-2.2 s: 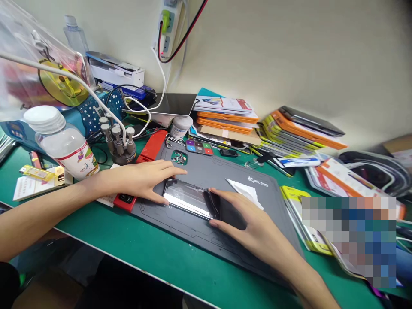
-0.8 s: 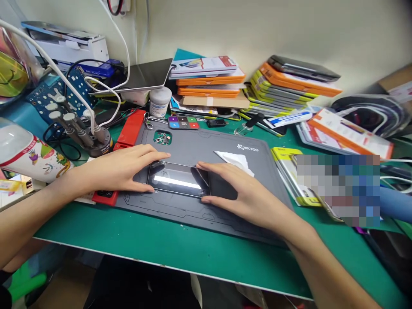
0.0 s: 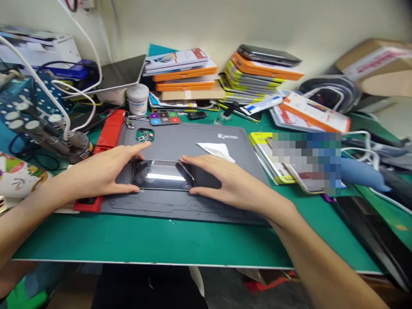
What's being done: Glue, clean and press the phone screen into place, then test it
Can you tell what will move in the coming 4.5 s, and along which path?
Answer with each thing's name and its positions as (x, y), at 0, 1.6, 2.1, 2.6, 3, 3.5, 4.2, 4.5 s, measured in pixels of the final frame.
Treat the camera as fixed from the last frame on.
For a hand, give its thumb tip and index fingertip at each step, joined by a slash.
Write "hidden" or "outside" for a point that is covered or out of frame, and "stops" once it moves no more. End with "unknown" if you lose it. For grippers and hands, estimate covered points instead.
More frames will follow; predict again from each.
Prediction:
black smartphone: (164, 175) (159, 188) (160, 188) (165, 184) stops
left hand: (143, 188)/(151, 144) (142, 198)/(149, 178) (146, 197)/(148, 182) (144, 191)/(146, 180) (143, 191)/(145, 176) (140, 197)/(143, 168) stops

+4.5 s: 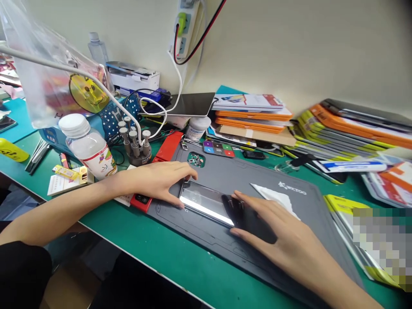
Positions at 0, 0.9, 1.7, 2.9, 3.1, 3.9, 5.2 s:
left hand: (184, 207)/(195, 182) (184, 194)/(190, 182) (182, 197)/(188, 182) (183, 201)/(199, 182) (183, 201)/(202, 180) (185, 201)/(206, 178) (185, 205)/(195, 184)

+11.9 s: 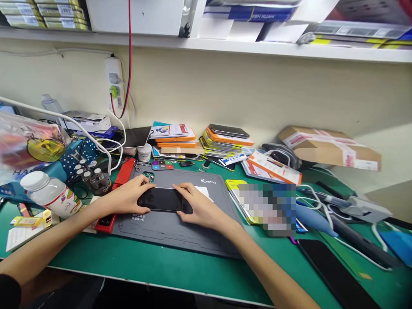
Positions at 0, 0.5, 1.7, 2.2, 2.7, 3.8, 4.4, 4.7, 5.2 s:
left hand: (149, 211)/(157, 188) (150, 217)/(153, 194) (150, 216)/(147, 193) (149, 216)/(150, 194) (141, 192)/(145, 190) (145, 217)/(144, 200) (146, 217)/(144, 203) stops
right hand: (180, 212)/(171, 185) (178, 218)/(172, 195) (179, 216)/(175, 199) (181, 216)/(176, 203) (180, 216)/(175, 204) (180, 214)/(174, 196) stops

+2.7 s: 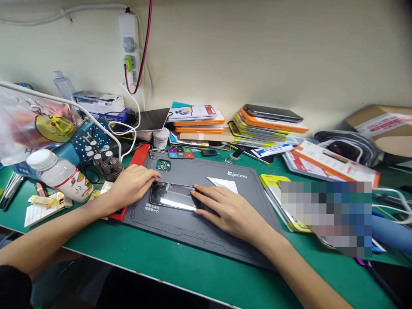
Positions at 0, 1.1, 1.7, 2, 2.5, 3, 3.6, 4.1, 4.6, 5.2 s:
left hand: (154, 179)/(158, 178) (158, 207)/(157, 188) (158, 207)/(157, 192) (159, 206)/(154, 193) (158, 206)/(154, 192) (156, 206)/(158, 186) (157, 207)/(158, 185) (150, 186)/(155, 183) (142, 182)/(155, 188) (141, 180)/(157, 188)
right hand: (199, 210)/(193, 195) (199, 208)/(193, 187) (198, 209)/(196, 182) (197, 210)/(195, 182) (198, 209)/(193, 184) (197, 210)/(193, 182) (198, 210)/(194, 182) (198, 212)/(193, 183) (198, 211)/(193, 184) (197, 212)/(192, 187)

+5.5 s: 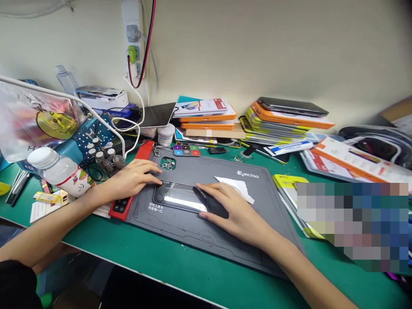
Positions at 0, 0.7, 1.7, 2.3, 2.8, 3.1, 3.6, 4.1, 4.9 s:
left hand: (149, 179)/(161, 186) (160, 199)/(167, 185) (166, 203)/(177, 185) (163, 205)/(168, 180) (162, 207)/(169, 180) (163, 209)/(167, 180) (166, 186)/(160, 189) (171, 186)/(155, 187) (170, 181)/(161, 182)
right hand: (201, 211)/(196, 186) (202, 210)/(197, 183) (200, 211)/(195, 185) (201, 209)/(197, 182) (203, 211)/(199, 180) (204, 207)/(198, 179) (210, 200)/(200, 189) (207, 193)/(206, 192) (218, 179)/(202, 180)

